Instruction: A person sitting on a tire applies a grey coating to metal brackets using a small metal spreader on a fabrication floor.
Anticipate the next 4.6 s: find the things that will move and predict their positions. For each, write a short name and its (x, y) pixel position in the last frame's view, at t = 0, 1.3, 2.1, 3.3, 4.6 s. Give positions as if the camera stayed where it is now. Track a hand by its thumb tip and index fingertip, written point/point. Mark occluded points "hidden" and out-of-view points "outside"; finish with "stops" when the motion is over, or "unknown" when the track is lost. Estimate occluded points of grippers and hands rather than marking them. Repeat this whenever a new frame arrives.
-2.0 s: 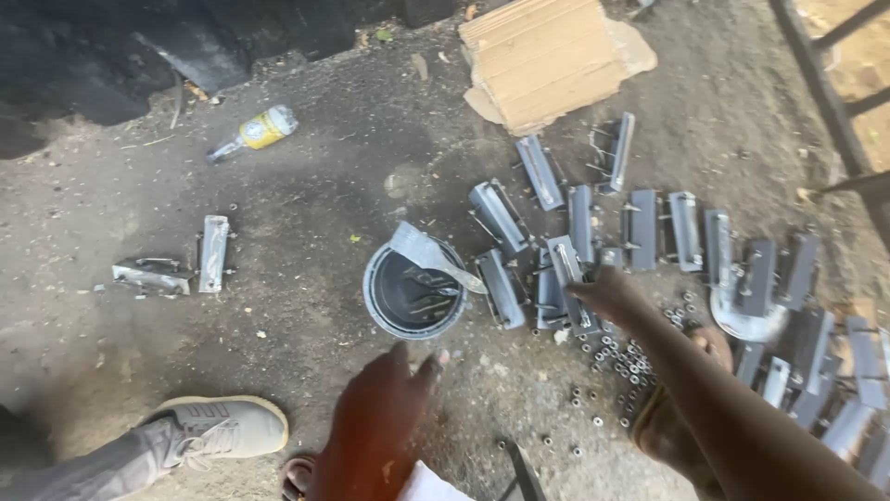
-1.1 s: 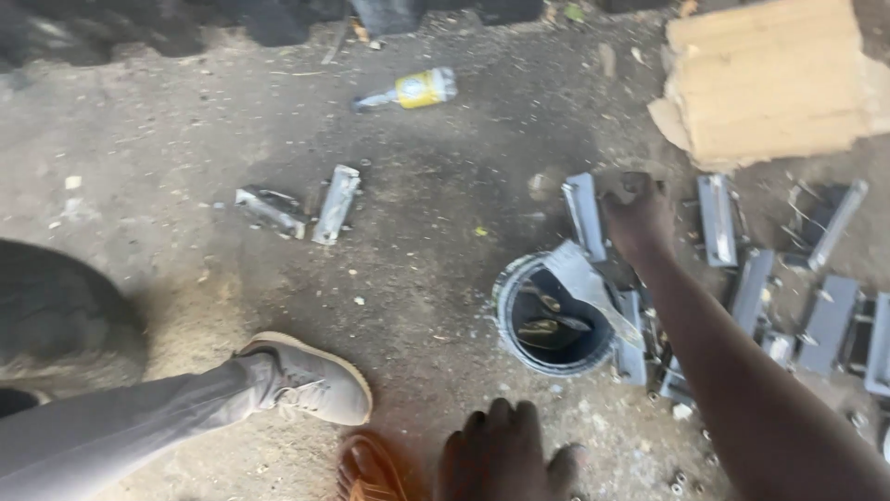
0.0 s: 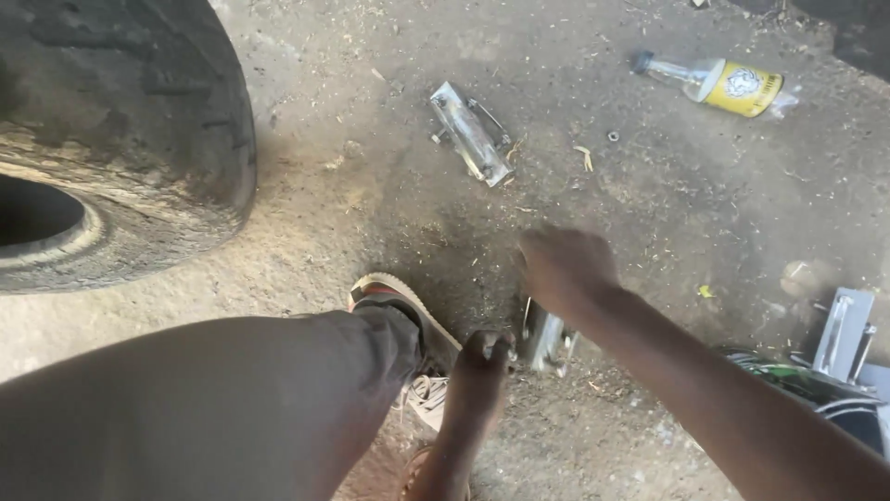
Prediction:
metal angle bracket with holes: (545, 337) outside outside outside outside
unpainted bracket with bolts: (470, 134) outside outside stops
left hand: (504, 339)/(510, 342) outside unknown
right hand: (521, 263)/(531, 268) outside unknown

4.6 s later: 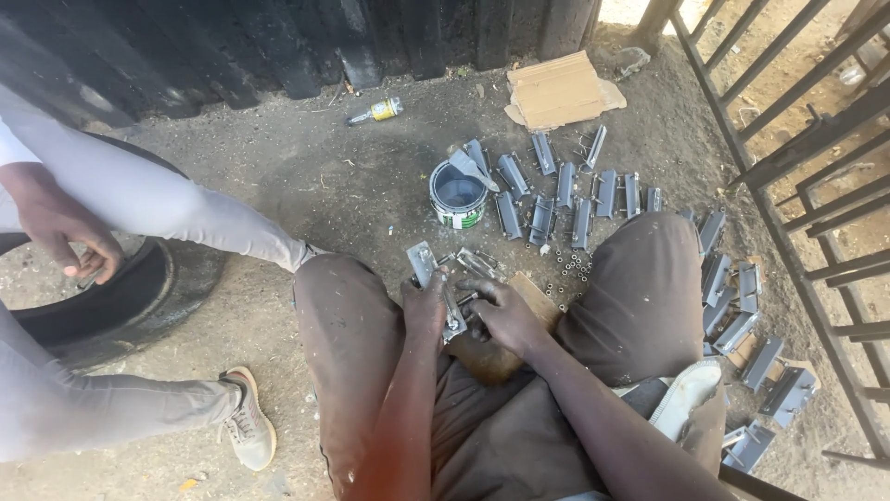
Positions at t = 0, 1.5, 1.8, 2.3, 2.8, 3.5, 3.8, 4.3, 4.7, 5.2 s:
left hand: (449, 267)/(424, 278) (416, 260)/(431, 273) (418, 269)/(426, 275) (408, 280)/(413, 282) (405, 281)/(413, 281) (414, 275)/(420, 275) (407, 276)/(416, 274) (418, 278)/(429, 285) (418, 276)/(421, 280) (418, 270)/(420, 269)
right hand: (472, 300)/(463, 290) (474, 300)/(467, 307) (470, 306)/(467, 309) (460, 304)/(458, 307) (458, 307)/(459, 302) (459, 302)/(463, 298) stops

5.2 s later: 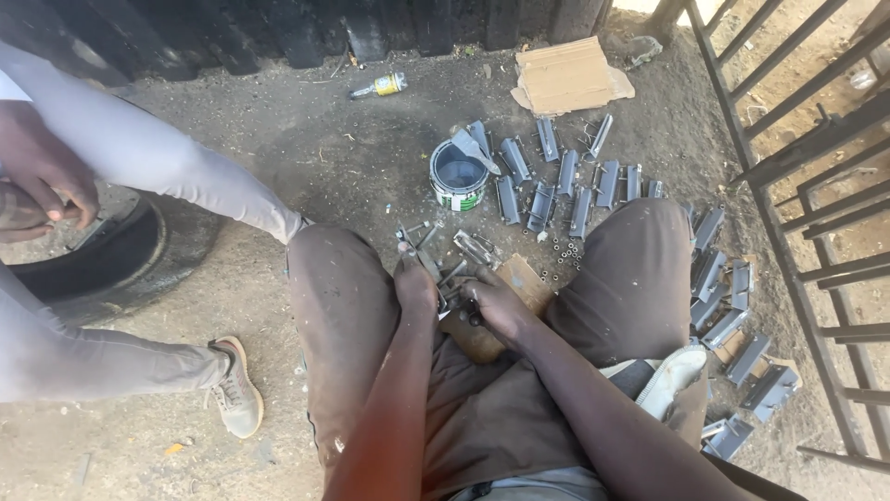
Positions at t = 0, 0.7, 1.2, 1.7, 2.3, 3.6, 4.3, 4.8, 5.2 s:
metal angle bracket with holes: (426, 269) (427, 264) (424, 266) (429, 267) (425, 266) (450, 258) (455, 260) stops
left hand: (413, 250)/(415, 249) (413, 250)/(418, 251) (413, 255)/(415, 256) (416, 258)/(418, 259) (417, 251)/(421, 249) (451, 254)/(443, 251) (455, 252)/(450, 249) stops
right hand: (459, 289)/(454, 275) (459, 281)/(455, 269) (453, 287)/(449, 268) (457, 285)/(451, 273) (455, 288)/(446, 279) (487, 249)/(487, 256) (490, 246)/(489, 254) (489, 257)/(495, 248) (492, 256)/(500, 248)

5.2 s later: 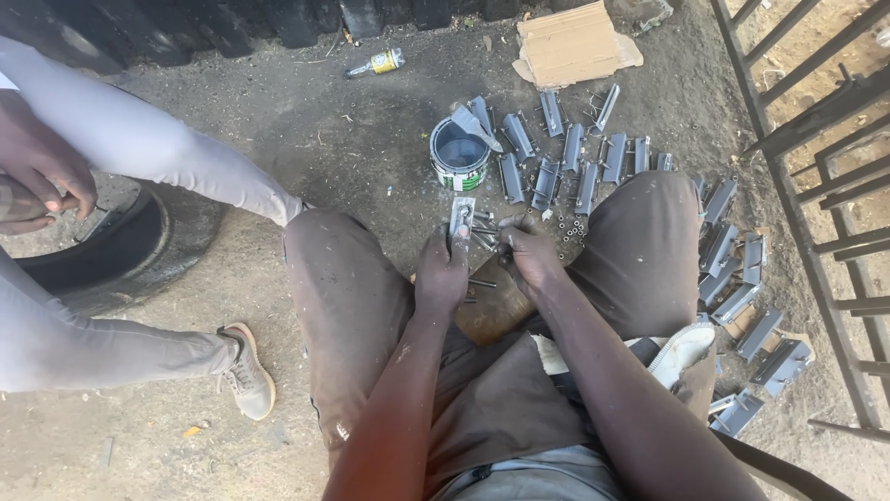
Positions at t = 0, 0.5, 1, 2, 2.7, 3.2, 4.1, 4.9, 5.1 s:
left hand: (460, 236)/(452, 229) (458, 235)/(453, 229) (459, 234)/(452, 228) (467, 241)/(461, 235) (463, 234)/(464, 238) (462, 235)/(468, 242) (467, 234)/(475, 240) (467, 231)/(443, 233) (446, 225)/(437, 231)
right hand: (495, 236)/(503, 228) (496, 227)/(503, 228) (500, 223)/(500, 233) (515, 208)/(506, 228) (509, 208)/(513, 218) (505, 206)/(502, 223) (506, 203)/(505, 216) (483, 247)/(478, 244) (449, 261)/(465, 264)

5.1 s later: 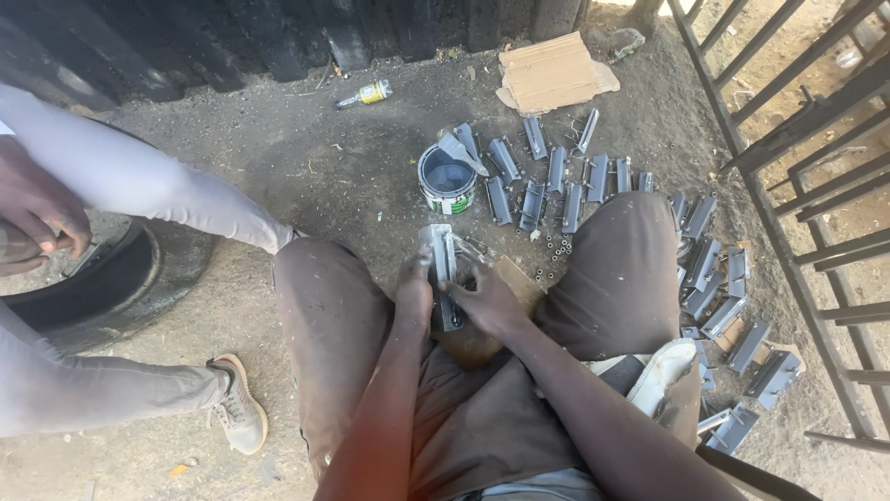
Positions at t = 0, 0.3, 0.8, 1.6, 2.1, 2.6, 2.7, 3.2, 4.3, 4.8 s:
metal angle bracket with holes: (445, 277) (439, 276) (443, 290) (445, 259) (423, 280) (442, 223) (443, 207) (434, 129) (387, 58) (376, 42)
metal strip with long bolts: hidden (467, 272) (470, 277) (463, 273) (497, 253) (514, 197) (510, 222) (511, 257) (489, 238) (489, 238)
grey-coated paintbrush (spreader): (460, 152) (460, 152) (460, 152) (460, 152) (460, 152) (460, 152) (460, 152) (460, 152) (466, 131) (465, 141)
left hand: (434, 249)/(425, 255) (432, 254)/(428, 254) (433, 257)/(432, 268) (445, 272)/(447, 266) (420, 269)/(421, 266) (448, 218)/(446, 220) (446, 211)/(447, 211) (433, 133)/(435, 142) (387, 51)/(397, 66) (374, 46)/(386, 60)
right hand: (437, 284)/(453, 286) (461, 277)/(463, 278) (463, 266)/(463, 272) (451, 287)/(466, 291) (478, 244)/(479, 249) (506, 190)/(515, 199) (503, 216)/(514, 226) (500, 262)/(506, 269) (474, 133)/(476, 131) (452, 155)/(455, 160)

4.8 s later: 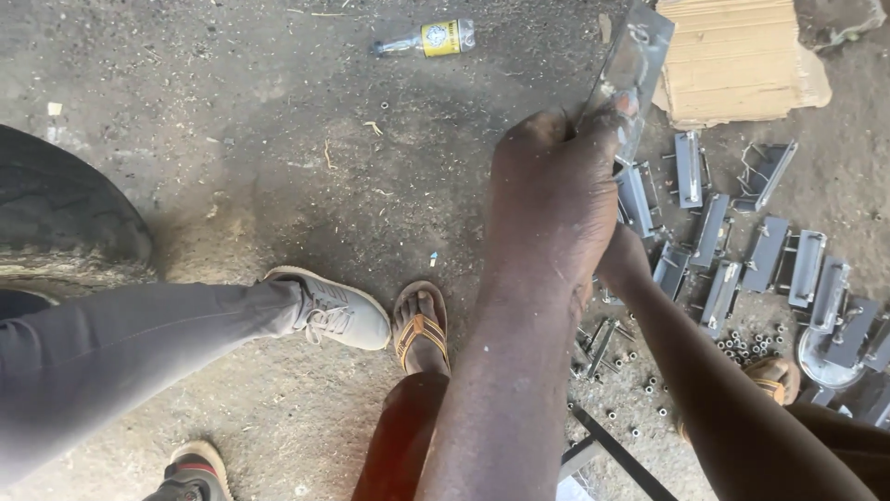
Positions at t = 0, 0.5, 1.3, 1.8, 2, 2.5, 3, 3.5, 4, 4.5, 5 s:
metal angle bracket with holes: (626, 86) (616, 94) (628, 102) (640, 93) (664, 78) (702, 125) (669, 124) (607, 185) (640, 187) (653, 181) (645, 166)
grey-coated paintbrush (spreader): (617, 208) (602, 211) (599, 238) (621, 253) (645, 261) (749, 215) (786, 201) (760, 197) (735, 171) (773, 157) (837, 129)
left hand: (619, 101)/(637, 146) (602, 102)/(599, 148) (616, 100)/(633, 127) (626, 92)/(642, 119) (632, 91)/(658, 136) (697, 166)/(673, 153) (670, 175)/(619, 163) (597, 213)/(567, 206) (636, 188)/(626, 183) (639, 187)/(623, 173) (608, 186)/(580, 172)
right hand: (592, 233)/(586, 231) (589, 222)/(586, 209) (588, 238)/(582, 234) (639, 248)/(626, 260) (675, 242)/(660, 253) (790, 206)/(784, 202) (883, 170)/(800, 186) (817, 185)/(770, 193) (787, 156)/(755, 150) (819, 145)/(787, 136) (845, 138)/(824, 126)

